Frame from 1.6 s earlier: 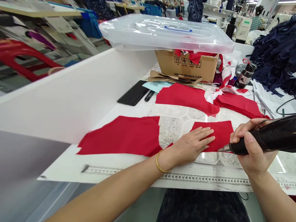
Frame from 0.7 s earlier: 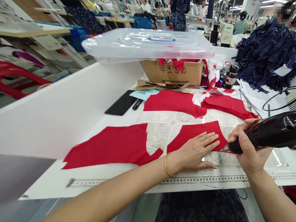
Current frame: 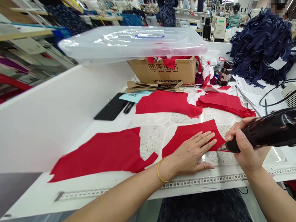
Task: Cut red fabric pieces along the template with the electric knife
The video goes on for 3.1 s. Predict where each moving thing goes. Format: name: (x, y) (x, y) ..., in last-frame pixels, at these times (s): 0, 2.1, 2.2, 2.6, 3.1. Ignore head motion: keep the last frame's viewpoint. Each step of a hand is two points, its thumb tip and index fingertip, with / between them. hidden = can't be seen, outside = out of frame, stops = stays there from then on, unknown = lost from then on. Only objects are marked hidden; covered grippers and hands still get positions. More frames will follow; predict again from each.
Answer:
black electric knife: (264, 132) (240, 103) stops
red fabric piece: (192, 137) (187, 191) (181, 196) (142, 178) (80, 175)
left hand: (213, 170)/(217, 142) (173, 180)/(167, 186) (167, 180)/(161, 185) (137, 138)/(139, 134) (68, 164)/(75, 155)

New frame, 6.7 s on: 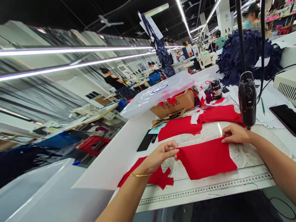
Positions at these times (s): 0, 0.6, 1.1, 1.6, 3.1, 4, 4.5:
left hand: (180, 149)/(174, 152) (193, 164)/(194, 153) (191, 164)/(192, 153) (190, 162)/(189, 150) (193, 141)/(196, 137) (191, 139)/(193, 139) (166, 138)/(173, 137)
right hand: (222, 142)/(226, 141) (224, 137)/(226, 137) (232, 127)/(229, 127) (231, 125)/(228, 124) (228, 125)/(227, 124) (196, 138)/(193, 140) (192, 143)/(194, 145)

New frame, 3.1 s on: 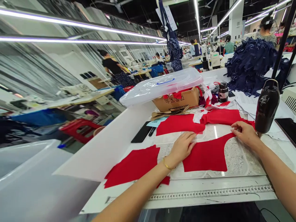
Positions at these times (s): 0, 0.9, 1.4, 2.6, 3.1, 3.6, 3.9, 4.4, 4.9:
black electric knife: (267, 107) (267, 107) (267, 107) (267, 107) (267, 107) (267, 107) (267, 107) (267, 107) (236, 120)
sheer red mesh piece: hidden hidden (181, 138) (196, 170) (193, 172) (198, 169) (203, 164) (204, 160) (206, 157)
left hand: (195, 141)/(198, 137) (193, 139)/(195, 138) (168, 134)/(174, 133) (191, 122)/(188, 122) (186, 126)/(186, 125) (174, 159)/(170, 159) (178, 155)/(173, 159) (179, 151)/(176, 155) (196, 156)/(197, 144)
right hand: (232, 130)/(231, 129) (198, 138)/(195, 140) (199, 143)/(199, 145) (226, 150)/(227, 151) (226, 150)/(227, 155) (231, 148)/(232, 149) (235, 142)/(235, 144) (234, 135)/(234, 138) (245, 124)/(244, 114)

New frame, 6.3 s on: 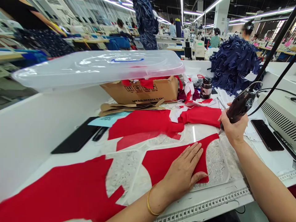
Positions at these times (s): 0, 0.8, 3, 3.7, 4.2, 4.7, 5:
red fabric piece: (173, 160) (173, 160) (180, 160) (175, 162) (169, 163) (173, 163) (175, 163)
sheer red mesh piece: (175, 162) (174, 162) (178, 165) (171, 169) (163, 170) (167, 169) (169, 169)
left hand: (205, 176)/(205, 148) (209, 181)/(209, 148) (199, 203)/(201, 166) (157, 173)/(166, 161) (156, 175)/(167, 158) unknown
right hand: (222, 112)/(227, 108) (223, 110)/(228, 106) (208, 163)/(217, 155) (150, 180)/(161, 165) (125, 183)/(134, 168) (125, 186)/(137, 170) (144, 181)/(153, 166)

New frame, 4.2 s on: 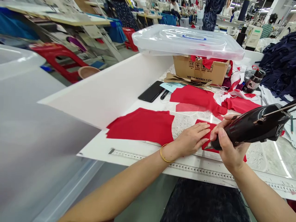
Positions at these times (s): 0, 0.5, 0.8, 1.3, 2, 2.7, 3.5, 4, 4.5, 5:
black electric knife: (250, 128) (253, 129) (261, 134) (274, 137) (284, 142) outside (236, 98) (223, 91) (223, 92) (222, 98)
red fabric piece: (210, 134) (213, 135) (215, 136) (218, 138) (222, 139) (224, 139) (217, 141) (212, 138) stops
sheer red mesh piece: (210, 136) (213, 137) (215, 138) (218, 139) (222, 141) (224, 141) (216, 143) (212, 140) stops
right hand: (217, 128)/(224, 121) (219, 130)/(226, 123) (230, 132)/(239, 125) (242, 134)/(250, 126) (255, 137)/(263, 132) (270, 141)/(276, 137) (213, 99)/(218, 95) (202, 92)/(206, 89) (202, 94)/(207, 90) (198, 100)/(205, 96)

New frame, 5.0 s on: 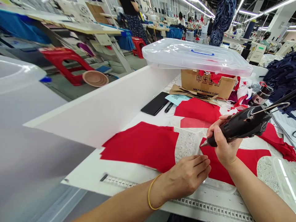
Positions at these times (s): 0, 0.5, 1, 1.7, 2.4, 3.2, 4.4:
black electric knife: (240, 125) (251, 134) (266, 146) (276, 146) (261, 123) (260, 123) outside
red fabric piece: (222, 166) (219, 165) (221, 168) (224, 168) (233, 166) (231, 167) (233, 163)
sheer red mesh piece: (222, 168) (219, 166) (221, 169) (224, 170) (233, 168) (231, 168) (233, 165)
left hand: (204, 171)/(211, 169) (199, 157)/(206, 160) (195, 154)/(205, 153) (205, 168)/(213, 165) (221, 162)/(227, 159) (222, 164)/(224, 159) (226, 172)/(231, 166)
right hand: (213, 125)/(221, 120) (219, 133)/(227, 126) (228, 143)/(234, 136) (239, 141)/(246, 133) (236, 121)/(242, 116) (232, 121)/(239, 119) (263, 129)/(272, 124)

